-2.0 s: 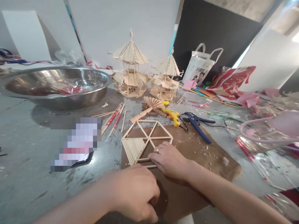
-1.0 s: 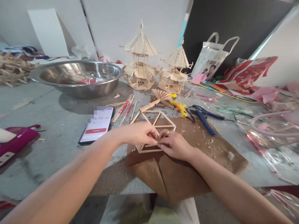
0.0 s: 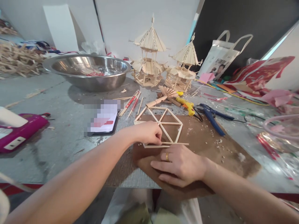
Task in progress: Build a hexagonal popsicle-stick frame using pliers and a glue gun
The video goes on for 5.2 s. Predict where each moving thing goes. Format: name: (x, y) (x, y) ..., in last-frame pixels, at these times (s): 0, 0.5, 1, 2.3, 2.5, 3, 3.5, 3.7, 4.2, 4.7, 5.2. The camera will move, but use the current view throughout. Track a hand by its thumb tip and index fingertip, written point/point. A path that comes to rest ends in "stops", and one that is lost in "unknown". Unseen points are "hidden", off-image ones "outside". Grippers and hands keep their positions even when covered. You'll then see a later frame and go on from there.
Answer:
hexagonal wooden stick frame: (159, 123) (159, 123) (159, 123) (159, 123) (159, 123) (159, 123) (161, 118) (158, 113) (155, 103) stops
thin wooden stick: (172, 144) (171, 141) (173, 140) (172, 141) (170, 132) (168, 137) (168, 140) (172, 126) (172, 112) (169, 122) (169, 124)
yellow hot glue gun: (188, 106) (188, 106) (188, 106) (200, 92) (199, 93) (216, 93) (189, 139) (185, 138) (192, 127) (184, 134) (183, 137)
blue cutting pliers: (211, 114) (211, 114) (211, 112) (221, 116) stops
wooden fan-shaped ornament: (166, 95) (166, 95) (166, 95) (166, 95) (166, 95) (166, 95) (166, 95) (171, 93) stops
left hand: (160, 144)/(158, 145) (160, 143)/(158, 144) (161, 141)/(159, 143) (159, 144)/(157, 146) (160, 138)/(156, 140) (158, 136)/(156, 140) (164, 140)/(157, 144) (165, 131)/(158, 136) (165, 119)/(162, 124) (162, 127)/(156, 132) (162, 129)/(156, 135)
right hand: (162, 178)/(153, 168) (204, 113)/(202, 112) (209, 119)/(211, 118) (195, 96)/(196, 101) (199, 90)/(197, 97) (209, 111)/(203, 104) (194, 153)/(182, 147) (191, 152)/(181, 147) (192, 133)/(187, 135) (186, 145)/(175, 140) (184, 148)/(177, 145)

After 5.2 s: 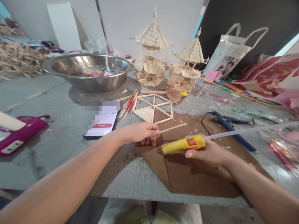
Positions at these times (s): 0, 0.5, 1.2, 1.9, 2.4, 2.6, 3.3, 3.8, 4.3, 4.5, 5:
hexagonal wooden stick frame: (154, 106) (154, 106) (154, 106) (154, 106) (154, 106) (154, 106) (155, 107) (155, 110) (156, 109) (155, 111) (166, 122)
thin wooden stick: (171, 128) (171, 128) (163, 152) (170, 169) (172, 170) (170, 150) (154, 106) (161, 105) (162, 107) (160, 104) (167, 99)
yellow hot glue gun: (185, 144) (188, 144) (207, 143) (211, 141) (212, 138) (212, 133) (199, 135) (200, 135) (196, 133) (192, 134) (212, 124)
brown work mat: (192, 164) (192, 164) (187, 164) (187, 160) (186, 158) stops
left hand: (162, 134)/(156, 140) (162, 135)/(156, 139) (160, 154)/(149, 157) (159, 168)/(147, 168) (159, 168)/(148, 168) (152, 149)/(142, 152) (144, 112)/(143, 115) (152, 116)/(150, 121) (152, 115)/(151, 120) (152, 114)/(150, 115) (156, 112)/(154, 117)
right hand: (186, 156)/(178, 152) (189, 155)/(181, 151) (216, 150)/(203, 153) (222, 148)/(209, 153) (221, 143)/(208, 150) (221, 137)/(208, 145) (207, 140)/(194, 143) (207, 141)/(194, 143) (198, 138)/(191, 141) (195, 137)/(189, 141) (215, 128)/(203, 129)

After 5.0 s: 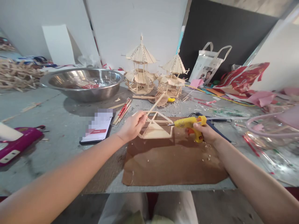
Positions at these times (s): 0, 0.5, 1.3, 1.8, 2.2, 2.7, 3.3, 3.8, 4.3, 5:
thin wooden stick: (155, 105) (157, 109) (161, 116) (164, 109) (171, 110) (161, 104) (151, 100) (163, 123) (169, 133) (168, 138)
yellow hot glue gun: (192, 123) (190, 123) (183, 132) (192, 118) (192, 117) (195, 120) (194, 119) (197, 119) (192, 121) (200, 113)
left hand: (146, 117)/(145, 121) (145, 120)/(143, 121) (153, 122)/(153, 127) (158, 119)/(164, 118) (175, 120)/(174, 119) (163, 111)/(162, 114) (150, 110)/(152, 100) (158, 133)/(161, 126) (161, 139)/(159, 141) (159, 142)/(158, 143)
right hand: (194, 126)/(186, 128) (194, 124)/(184, 127) (188, 133)/(178, 135) (198, 117)/(187, 123) (197, 117)/(186, 122) (202, 121)/(190, 127) (199, 121)/(189, 124) (201, 120)/(191, 124) (196, 120)/(188, 126) (197, 116)/(194, 115)

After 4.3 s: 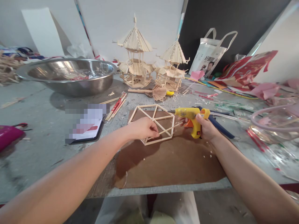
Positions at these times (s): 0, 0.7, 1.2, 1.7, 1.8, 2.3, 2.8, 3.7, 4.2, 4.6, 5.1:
thin wooden stick: (167, 129) (166, 135) (166, 136) (165, 137) (166, 136) (162, 137) stops
yellow hot glue gun: (192, 116) (201, 106) (181, 93) (170, 96) stops
right hand: (197, 115)/(187, 122) (197, 110)/(195, 110) (179, 92)/(180, 94) unknown

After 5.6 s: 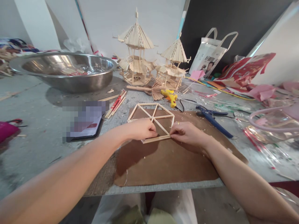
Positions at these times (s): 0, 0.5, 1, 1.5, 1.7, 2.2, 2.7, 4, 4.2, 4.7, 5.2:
thin wooden stick: (162, 137) (167, 134) (169, 130) (169, 129) (167, 120) (163, 112) (161, 106) (151, 93) (154, 95) (160, 102) (163, 104)
blue cutting pliers: (208, 115) (208, 115) (208, 115) (208, 115) (202, 110) (206, 113) (245, 89) (175, 101) (169, 107) (164, 112) (163, 112)
left hand: (156, 135)/(149, 141) (165, 133)/(164, 134) (168, 131)/(166, 134) (166, 129)/(163, 135) (163, 122)/(161, 127) (160, 116)/(160, 121) (159, 111)/(159, 116) (148, 102)/(149, 107) (149, 104)/(150, 109) (153, 108)/(155, 113) (155, 112)/(154, 118)
right hand: (173, 136)/(172, 138) (173, 135)/(170, 138) (173, 131)/(169, 133) (174, 129)/(170, 129) (201, 110)/(202, 113) (208, 119)/(211, 120) (221, 98)/(221, 96) (176, 116)/(174, 105) (173, 120)/(170, 108) (172, 125)/(167, 110) (171, 126)/(166, 111)

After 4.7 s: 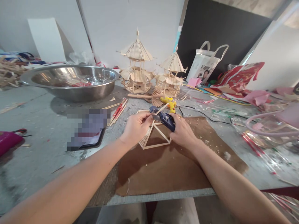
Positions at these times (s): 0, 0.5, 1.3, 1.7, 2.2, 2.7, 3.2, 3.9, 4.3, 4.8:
thin wooden stick: (161, 110) (164, 111) (163, 111) (164, 110) stops
left hand: (155, 116)/(156, 120) (156, 120)/(156, 125) (157, 117)/(154, 128) (158, 118)/(159, 122) (162, 121)/(156, 128) (160, 120)/(159, 127) (160, 119)/(161, 125) (160, 124)/(157, 131) (160, 120)/(159, 126) (161, 121)/(159, 129)
right hand: (173, 132)/(168, 117) (172, 132)/(167, 118) (166, 130)/(167, 123) (169, 130)/(167, 120) (170, 130)/(167, 118) (168, 129)/(168, 122) (168, 130)/(166, 119) (166, 130)/(165, 119) (167, 129)/(167, 121) (170, 130)/(166, 118)

